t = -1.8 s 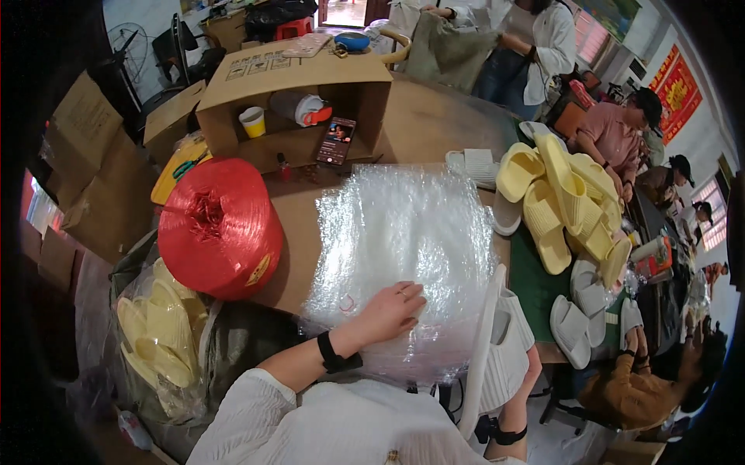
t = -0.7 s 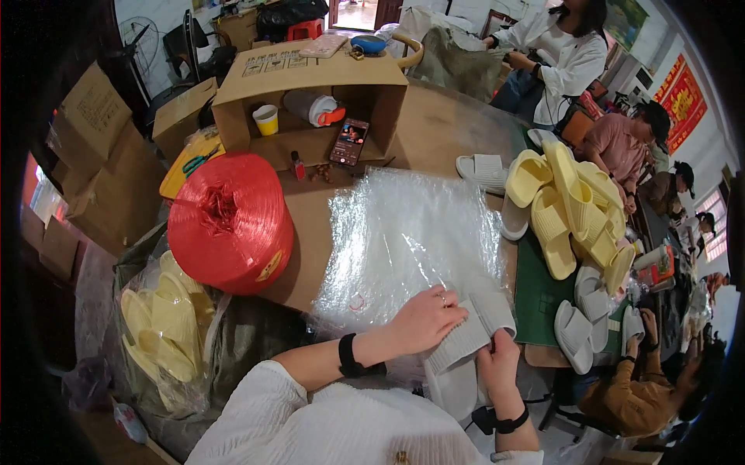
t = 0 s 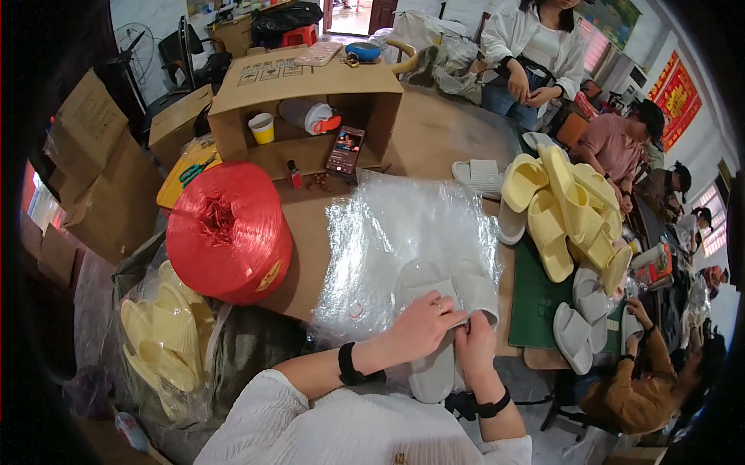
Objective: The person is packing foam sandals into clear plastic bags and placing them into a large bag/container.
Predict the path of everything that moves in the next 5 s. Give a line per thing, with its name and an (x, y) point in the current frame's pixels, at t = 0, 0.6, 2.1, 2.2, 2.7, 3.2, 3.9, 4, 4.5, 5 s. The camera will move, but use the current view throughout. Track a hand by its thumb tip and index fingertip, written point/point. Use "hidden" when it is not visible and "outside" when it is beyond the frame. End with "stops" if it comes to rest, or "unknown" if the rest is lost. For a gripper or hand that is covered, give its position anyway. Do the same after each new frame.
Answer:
pair of light grey foam sandals: (446, 314) (442, 311) (437, 256) (441, 249) (433, 266) (438, 256) (432, 266) (432, 266) (432, 266) (439, 269)
clear plastic bag: (425, 273) (430, 273) (436, 255) (439, 252) (427, 274) (433, 265) (427, 276) (428, 275) (427, 272) (434, 277)
left hand: (445, 325)/(461, 314) (454, 324)/(467, 310) (431, 335)/(457, 328) (431, 339)/(457, 330) (384, 316)/(376, 275) (376, 285)/(383, 258) (363, 327)/(373, 299) (364, 328)/(373, 299) (358, 322)/(370, 303) (382, 340)/(398, 309)
right hand: (462, 323)/(471, 326) (452, 319)/(460, 319) (440, 279)/(449, 272) (442, 275)/(454, 263) (456, 356)/(457, 337) (475, 311)/(490, 284) (478, 348)/(476, 323) (480, 352)/(476, 322) (485, 328)/(485, 314) (504, 305)/(495, 306)

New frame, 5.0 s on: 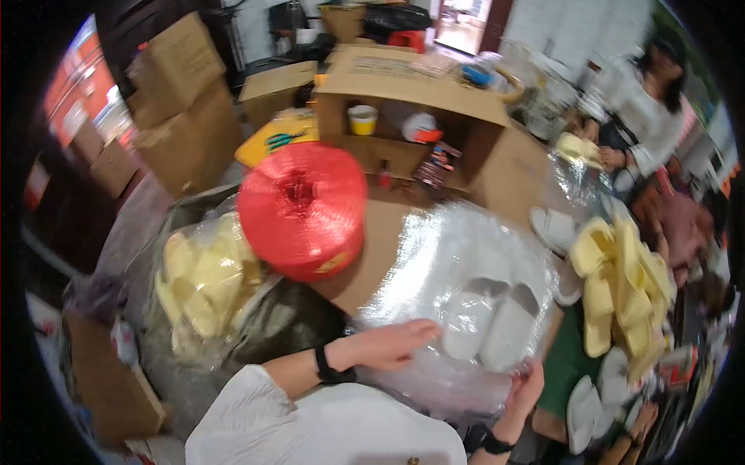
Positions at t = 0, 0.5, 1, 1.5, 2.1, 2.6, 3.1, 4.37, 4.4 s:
pair of light grey foam sandals: (491, 308) (489, 310) (493, 286) (492, 276) (187, 193) (191, 234) (211, 215) stops
clear plastic bag: (483, 314) (483, 307) (496, 287) (494, 280) (182, 204) (191, 236) (211, 215) stops
left hand: (413, 357)/(440, 333) (444, 339)/(438, 332) (441, 346)/(440, 312) (429, 357)/(436, 330) (156, 242)/(174, 233) (165, 211)/(162, 224) (187, 215)/(175, 230) (442, 343)/(454, 311) (442, 343)/(454, 310)
right hand: (535, 361)/(526, 360) (509, 365)/(511, 358) (475, 375)/(506, 354) (448, 378)/(469, 371) (447, 367)/(461, 338) (457, 359)/(461, 346) (490, 354)/(491, 350) (589, 425)/(605, 418) (588, 420)/(602, 413)

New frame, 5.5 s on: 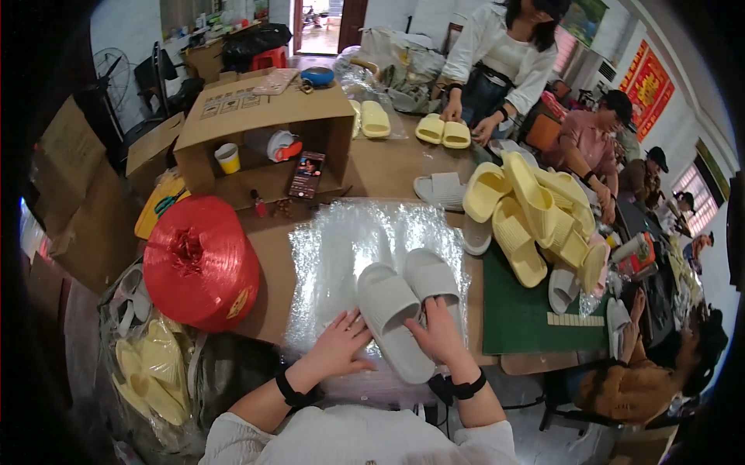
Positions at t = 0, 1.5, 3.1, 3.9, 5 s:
pair of light grey foam sandals: (412, 312) (501, 371) (422, 315) (414, 290) (415, 273)
clear plastic bag: (378, 291) (383, 293) (411, 300) (404, 301) (410, 278)
left hand: (374, 365)/(374, 329) (392, 325)/(394, 318) (421, 363)/(434, 352) (362, 320)/(348, 307) (395, 350)/(395, 306)
right hand: (417, 317)/(427, 300) (494, 372)/(496, 359) (426, 323)/(433, 326) (472, 368)/(470, 365) (433, 335)/(440, 310)

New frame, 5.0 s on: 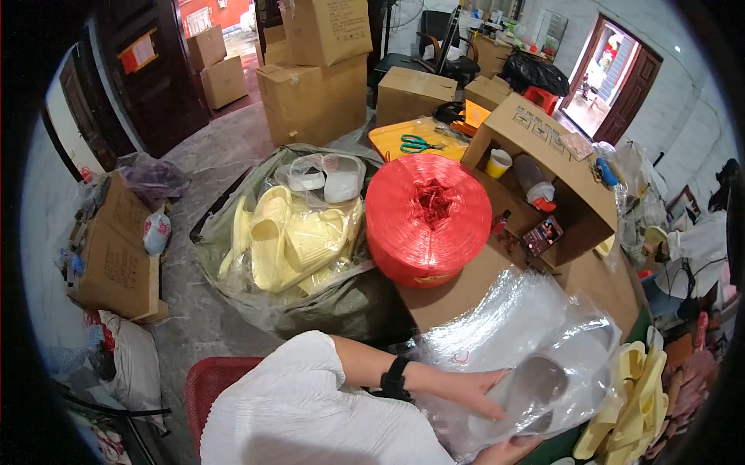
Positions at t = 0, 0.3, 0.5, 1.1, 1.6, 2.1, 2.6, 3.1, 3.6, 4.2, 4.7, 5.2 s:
pair of light grey foam sandals: (553, 378) (522, 288) (379, 158) (294, 195) (298, 201) stops
clear plastic bag: (545, 378) (519, 293) (372, 167) (293, 204) (298, 207) stops
pair of light grey foam sandals: outside outside outside outside outside outside outside outside (509, 400) outside outside outside
left hand: (498, 416)/(523, 387) (430, 350)/(454, 328) (316, 194)/(336, 191) (262, 212)/(250, 209) (413, 361)/(430, 324) (466, 390)/(491, 370) (470, 391)/(492, 372) (468, 398)/(495, 373) (473, 400)/(497, 366) (483, 401)/(517, 361) (462, 408)/(489, 396) (503, 380)/(504, 381)
right hand: (509, 427)/(529, 416) (467, 415)/(488, 393) (482, 404)/(497, 390) (491, 402)/(496, 396) (493, 414)/(501, 407) outside outside outside (512, 402)/(517, 410) outside outside outside

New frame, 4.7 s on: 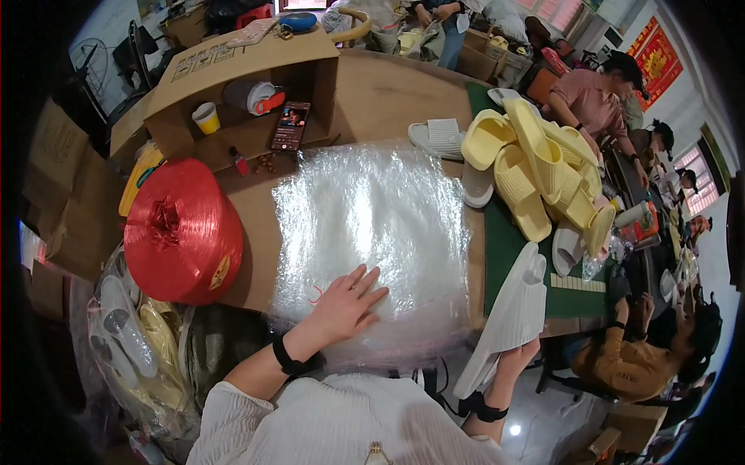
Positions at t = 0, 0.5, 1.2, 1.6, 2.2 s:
pair of light grey foam sandals: (509, 316) (507, 335) (447, 320) (434, 313) (392, 235)
clear plastic bag: (372, 253) (389, 254) (389, 249) (402, 254) (394, 254)
left hand: (378, 321)/(386, 290) (376, 271)/(382, 267) (382, 285)/(396, 272) (409, 326)/(431, 315) (367, 330)/(383, 321)
right hand: (516, 326)/(518, 312) (507, 337)/(508, 321) (451, 335)/(462, 330) (436, 323)/(445, 317) (406, 266)/(415, 244)

